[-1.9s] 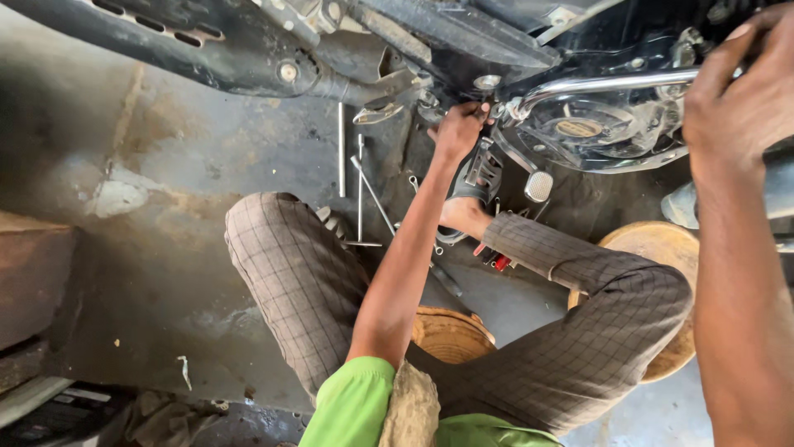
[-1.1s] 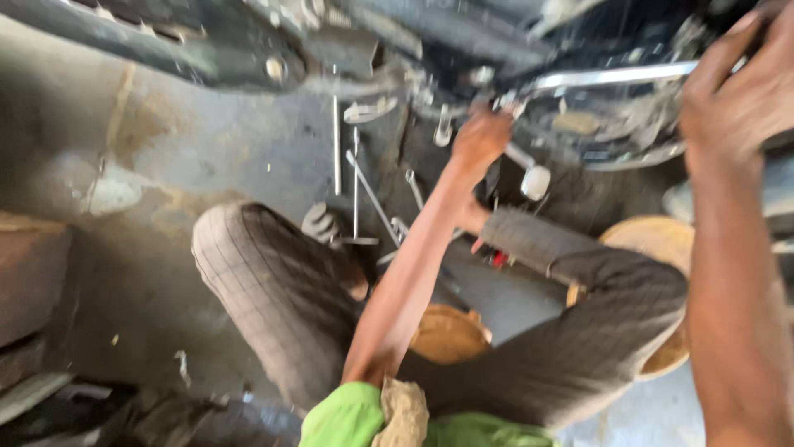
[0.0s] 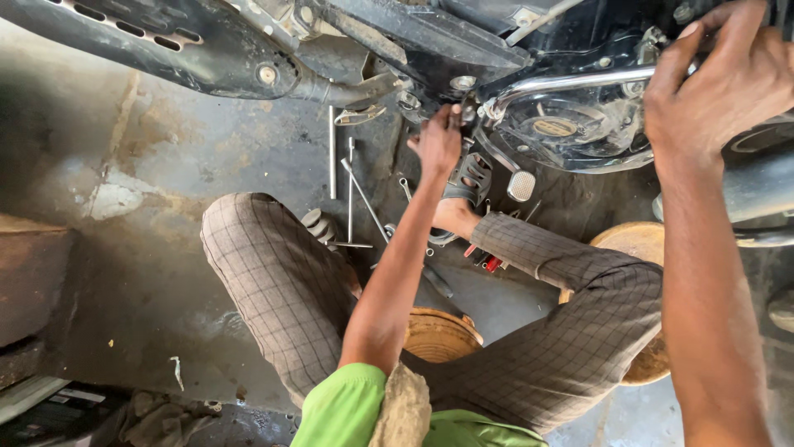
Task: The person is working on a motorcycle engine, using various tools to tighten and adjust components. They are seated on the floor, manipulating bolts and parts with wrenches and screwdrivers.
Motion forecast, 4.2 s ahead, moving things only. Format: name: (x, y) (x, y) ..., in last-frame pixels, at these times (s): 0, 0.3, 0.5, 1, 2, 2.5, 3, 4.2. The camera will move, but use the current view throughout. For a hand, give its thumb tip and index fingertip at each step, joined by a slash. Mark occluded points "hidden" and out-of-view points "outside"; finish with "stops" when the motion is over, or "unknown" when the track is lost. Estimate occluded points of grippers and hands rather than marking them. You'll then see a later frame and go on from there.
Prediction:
chrome kick-start lever: (586, 79) (584, 78) (586, 79) (584, 82) (578, 83) (575, 83) (573, 82) (574, 95)
left hand: (458, 102)/(454, 110) (465, 117)/(459, 117) (463, 131)/(467, 131) (466, 106)/(476, 113) (446, 122)/(450, 129) (447, 115)/(455, 119) (445, 125)/(454, 135) (450, 109)/(450, 97)

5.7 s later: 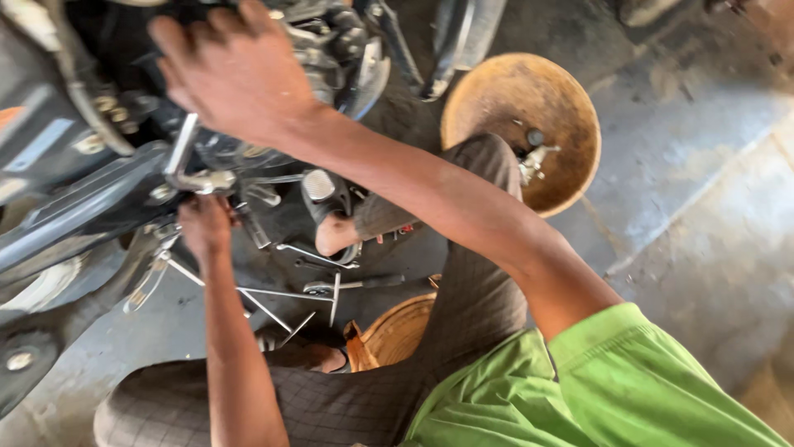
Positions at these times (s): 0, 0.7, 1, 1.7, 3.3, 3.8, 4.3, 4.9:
chrome kick-start lever: (186, 134) (181, 139) (182, 137) (182, 135) hidden (214, 119) (205, 122) (201, 122)
left hand: (198, 178)/(224, 195) (205, 194)/(210, 187) (201, 197)/(211, 192) (201, 191)/(211, 193) (216, 182)/(208, 170) (217, 183)/(209, 174) stops
right hand: (158, 55)/(176, 30) (131, 48)/(164, 26) (124, 50)/(162, 32) (151, 61)/(190, 55) unknown

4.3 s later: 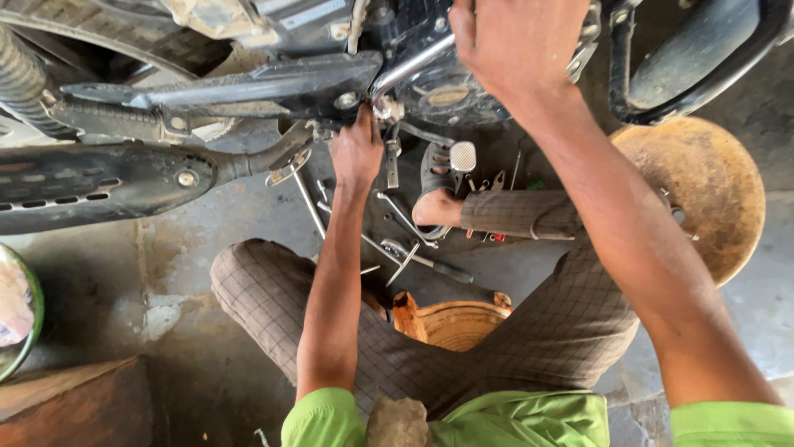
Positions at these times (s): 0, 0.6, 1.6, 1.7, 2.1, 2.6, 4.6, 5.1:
chrome kick-start lever: (424, 56) (427, 55) (426, 56) (426, 53) (425, 54) (426, 55) hidden (442, 97)
left hand: (372, 118)/(368, 107) (371, 117)/(366, 104) (367, 109)/(380, 128) (364, 107)/(376, 134) (364, 107)/(378, 131) (365, 104)/(379, 124) (377, 112)/(387, 113) (378, 124)/(383, 120)
right hand: (474, 2)/(488, 13) outside outside outside outside outside unknown

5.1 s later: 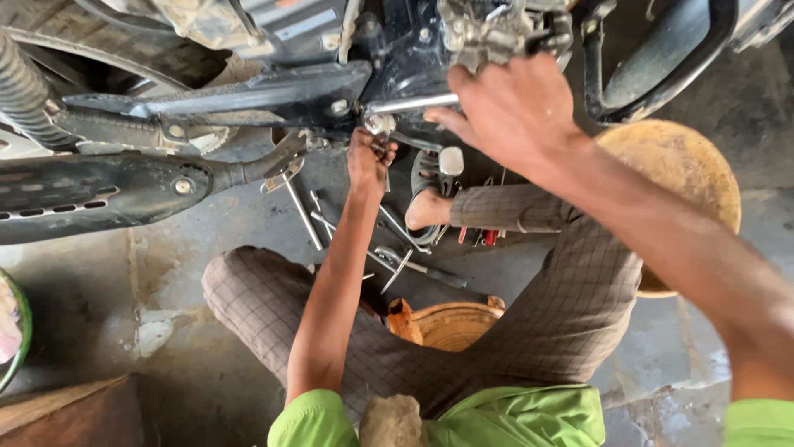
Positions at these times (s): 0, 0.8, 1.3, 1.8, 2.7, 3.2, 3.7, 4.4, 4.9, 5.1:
chrome kick-start lever: (429, 102) (406, 155) (430, 195) (483, 157) (508, 140) (503, 127) (507, 139) (507, 141) (502, 143) (500, 146)
small metal bolt: hidden hidden hidden (362, 136) (371, 120) (360, 107) (362, 117) (370, 119) (366, 123) (372, 121)
left hand: (369, 132)/(374, 129) (361, 120)/(373, 121) (346, 133)/(354, 131) (363, 122)/(374, 122) (362, 109)/(384, 91) (339, 99)/(355, 102) (344, 98)/(366, 104) (358, 106)/(364, 111) (346, 109)/(366, 112) (354, 108)/(364, 113)
right hand: (430, 113)/(470, 74) (425, 195)/(435, 166) (470, 236)/(463, 232) (575, 251)/(549, 243) (620, 237)/(589, 234) (622, 229)/(590, 227) (611, 231)/(582, 225) (607, 229)/(578, 219) (605, 228)/(575, 219) (599, 229)/(572, 219)

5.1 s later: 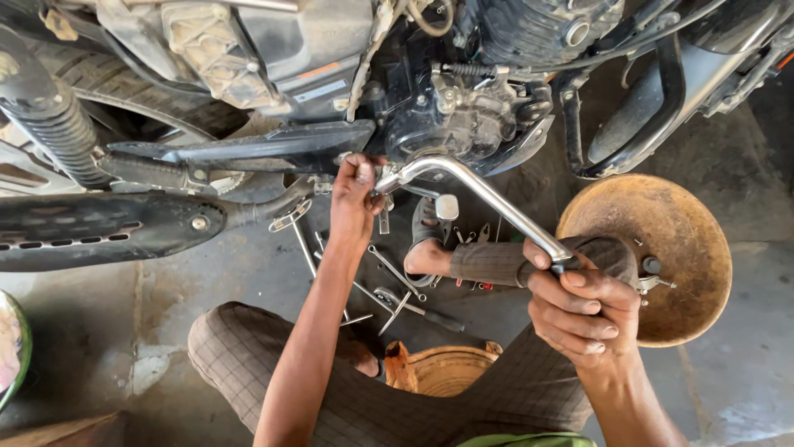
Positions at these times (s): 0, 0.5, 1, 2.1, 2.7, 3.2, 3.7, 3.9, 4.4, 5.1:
chrome kick-start lever: (488, 196) (491, 196) (520, 206) (640, 359) (622, 353) (622, 353) hidden hidden hidden hidden
red-handled screwdriver: (488, 286) (488, 286) (488, 286) hidden (504, 246) (531, 268) (648, 269) (601, 229) (572, 195) (574, 191)
small metal bolt: (376, 171) (372, 175) (395, 177) hidden hidden hidden hidden hidden hidden hidden
left hand: (360, 160)/(369, 165) (352, 162)/(370, 164) (381, 163)/(394, 161) (338, 228)/(337, 218) (275, 270)/(275, 262) (330, 222)/(333, 205) (557, 178)/(577, 183) (546, 170)/(559, 172) (531, 174)/(536, 153) (534, 174)/(535, 149)
right hand: (576, 272)/(552, 263) (575, 267)/(548, 260) (605, 303)/(577, 284) (567, 359)/(587, 357) (490, 252)/(507, 252) (527, 273)/(526, 275) (636, 272)/(612, 294) (588, 230)/(575, 255) (556, 209)/(545, 232) (559, 210)/(543, 231)

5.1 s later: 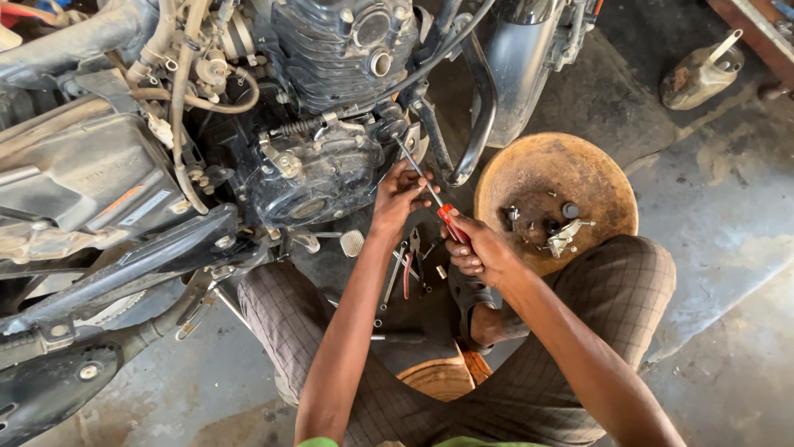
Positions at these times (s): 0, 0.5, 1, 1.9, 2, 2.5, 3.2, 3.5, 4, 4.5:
red-handled screwdriver: (442, 209) (442, 209) (437, 206) (431, 212) (430, 212) (423, 221) (429, 212) (438, 215) (450, 238) (459, 232)
beige rag: hidden hidden hidden hidden hidden (614, 316) (530, 269) (454, 274) (485, 287) (487, 272)
left hand: (423, 182)/(416, 156) (421, 183)/(412, 159) (425, 196)/(448, 209) (413, 187)/(429, 204) (412, 183)/(428, 202) (405, 190)/(420, 203) (411, 187)/(429, 210) (419, 186)/(429, 211) (471, 233)/(461, 233) (477, 232)/(478, 229)
right hand: (453, 212)/(446, 236) (453, 216)/(445, 238) (446, 204)/(459, 234) (463, 399)/(443, 367) (436, 408)/(418, 374) (565, 307)/(555, 302) (496, 263)/(495, 261) (438, 286)/(435, 236) (466, 258)/(461, 249) (478, 234)/(467, 236)

